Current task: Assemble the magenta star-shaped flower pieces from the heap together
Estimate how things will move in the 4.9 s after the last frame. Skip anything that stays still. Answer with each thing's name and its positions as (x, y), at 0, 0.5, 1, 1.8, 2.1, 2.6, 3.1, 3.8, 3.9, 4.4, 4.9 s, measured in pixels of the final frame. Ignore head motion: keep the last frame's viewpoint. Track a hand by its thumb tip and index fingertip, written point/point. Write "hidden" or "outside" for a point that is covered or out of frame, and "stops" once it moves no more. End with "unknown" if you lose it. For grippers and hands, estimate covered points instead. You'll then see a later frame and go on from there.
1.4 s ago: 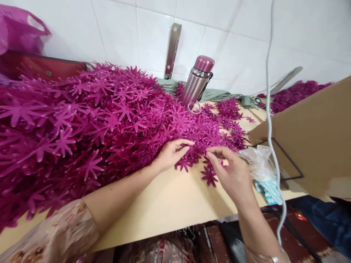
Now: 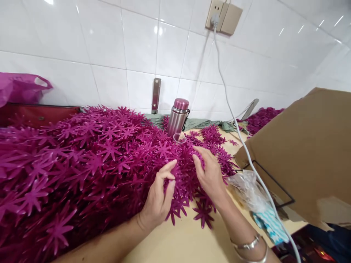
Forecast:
stack of magenta star-shaped flower pieces: hidden hidden hidden (157, 114) (154, 112) (159, 117) (168, 115) (171, 111) (170, 113) (152, 114) (152, 118)
magenta star-shaped flower piece: hidden hidden hidden hidden hidden hidden hidden hidden hidden (183, 109) (176, 114)
left hand: (170, 182)/(174, 179) (164, 171)/(169, 171) (165, 176)/(170, 175) (155, 113)/(163, 110) (151, 112)/(159, 107) (151, 112)/(159, 105) (162, 112)/(163, 101) (170, 117)/(169, 113) (170, 120)/(169, 116) (148, 109)/(144, 102) (151, 111)/(155, 108)
right hand: (194, 154)/(190, 147) (170, 142)/(173, 143) (171, 133)/(173, 137) (172, 123)/(159, 117) (172, 124)/(159, 115) (178, 113)/(177, 102) (162, 119)/(170, 109) (168, 112)/(170, 115) (170, 110)/(171, 117) (179, 106)/(183, 117) (175, 107)/(176, 110)

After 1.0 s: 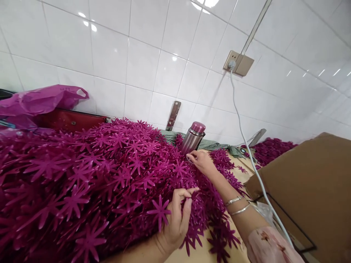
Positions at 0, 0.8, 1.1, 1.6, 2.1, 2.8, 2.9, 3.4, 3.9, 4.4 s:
stack of magenta star-shaped flower pieces: hidden (198, 144) (196, 142) (196, 145) (204, 145) (205, 141) (204, 142) (187, 140) (188, 144) (183, 141)
magenta star-shaped flower piece: hidden hidden hidden hidden hidden hidden hidden (214, 139) (207, 142) (208, 139)
left hand: (189, 200)/(193, 199) (194, 142)/(201, 140) (191, 140)/(199, 138) (190, 140)/(196, 134) (201, 142)/(200, 131) (205, 147)/(202, 142) (204, 149)/(202, 144) (186, 136)/(181, 129) (188, 138)/(191, 135) (179, 140)/(188, 137)
right hand: (188, 154)/(189, 158) (214, 155)/(205, 149) (214, 155)/(206, 148) (215, 145)/(218, 138) (201, 148)/(205, 139) (204, 142)/(203, 144) (206, 141)/(204, 145) (212, 137)/(211, 145) (208, 138)/(206, 138) (206, 138)/(209, 146)

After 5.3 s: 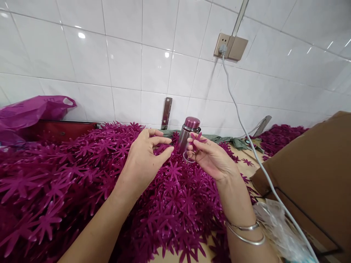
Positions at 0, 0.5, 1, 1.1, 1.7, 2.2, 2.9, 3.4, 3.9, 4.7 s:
stack of magenta star-shaped flower pieces: (165, 147) (169, 136) (172, 138) (175, 140) (183, 142) (182, 145) (177, 140) (182, 144) (182, 144) (169, 139)
left hand: (172, 145)/(171, 141) (169, 139)/(163, 123) (176, 142)/(169, 133) (178, 144)/(172, 137) (181, 146)/(179, 139) (182, 147)/(181, 148) (176, 139)/(172, 142) (183, 146)/(180, 145) (184, 147)/(182, 145) (171, 138)/(166, 140)
right hand: (192, 140)/(193, 134) (191, 139)/(191, 139) (186, 149)/(186, 146) (188, 145)/(186, 141) (186, 141)/(189, 139) (186, 136)/(186, 148) (187, 151)/(195, 162) (184, 144)/(187, 140) (186, 138)/(182, 142) (200, 132)/(188, 129)

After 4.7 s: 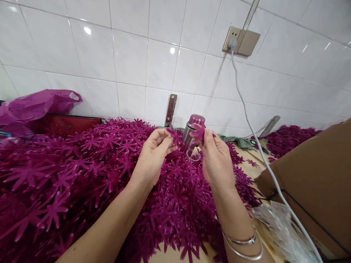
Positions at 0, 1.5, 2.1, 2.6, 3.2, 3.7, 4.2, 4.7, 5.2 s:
stack of magenta star-shaped flower pieces: (174, 136) (165, 138) (164, 138) (176, 138) (184, 138) (186, 142) (187, 145) (176, 135) (173, 134)
magenta star-shaped flower piece: (199, 132) (186, 143) (190, 142) hidden hidden hidden hidden hidden hidden
left hand: (176, 135)/(171, 136) (182, 139)/(172, 133) (167, 131)/(166, 132) (176, 133)/(176, 134) (187, 137)/(184, 138) (190, 140)/(188, 142) (188, 138)/(183, 142) (174, 132)/(168, 138) (172, 131)/(166, 136)
right hand: (206, 129)/(194, 126) (194, 132)/(184, 143) (183, 142)/(184, 143) (185, 160)/(186, 156) (189, 140)/(187, 139) (191, 140)/(191, 144) (191, 140)/(193, 144) (204, 131)/(206, 135) (192, 139)/(193, 144)

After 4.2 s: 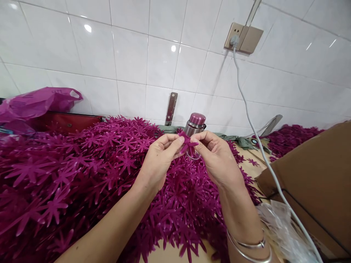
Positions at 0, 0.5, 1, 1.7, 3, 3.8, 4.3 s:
stack of magenta star-shaped flower pieces: (187, 143) (176, 133) (173, 132) (182, 139) (186, 138) (190, 138) (189, 141)
magenta star-shaped flower piece: hidden (202, 133) (196, 136) hidden hidden hidden hidden
left hand: (188, 136)/(183, 140) (174, 130)/(168, 136) (171, 129)/(166, 134) (188, 138)/(183, 142) (189, 142)/(184, 138) (189, 139)/(190, 139) (190, 142)/(187, 142)
right hand: (191, 138)/(193, 142) (204, 129)/(207, 133) (192, 137)/(193, 143) (186, 143)/(186, 144) (187, 139)/(190, 135) (190, 134)/(189, 138) (193, 130)/(193, 148)

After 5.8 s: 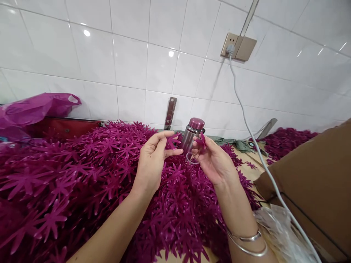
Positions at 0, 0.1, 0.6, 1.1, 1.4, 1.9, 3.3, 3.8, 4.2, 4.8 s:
stack of magenta star-shaped flower pieces: (172, 142) (174, 142) (172, 138) (165, 134) (169, 140) (183, 151) (186, 147) (184, 150) (186, 147) (185, 147)
magenta star-shaped flower piece: (200, 142) (198, 142) (193, 144) (179, 145) hidden hidden hidden hidden hidden hidden
left hand: (168, 136)/(170, 131) (170, 137)/(176, 133) (186, 140)/(171, 128) (177, 140)/(165, 127) (177, 149)/(171, 131) (188, 161)/(181, 137) (191, 151)/(184, 146) (187, 145)/(186, 150) (187, 146)/(185, 151) (183, 146)/(182, 144)
right hand: (204, 134)/(200, 136) (200, 136)/(199, 135) (193, 140)/(198, 140) (185, 145)/(186, 147) (202, 146)/(199, 151) (200, 147)/(197, 146) (189, 150)/(190, 150) (189, 149)/(188, 151) (186, 150)/(189, 143) (185, 147)/(184, 153)

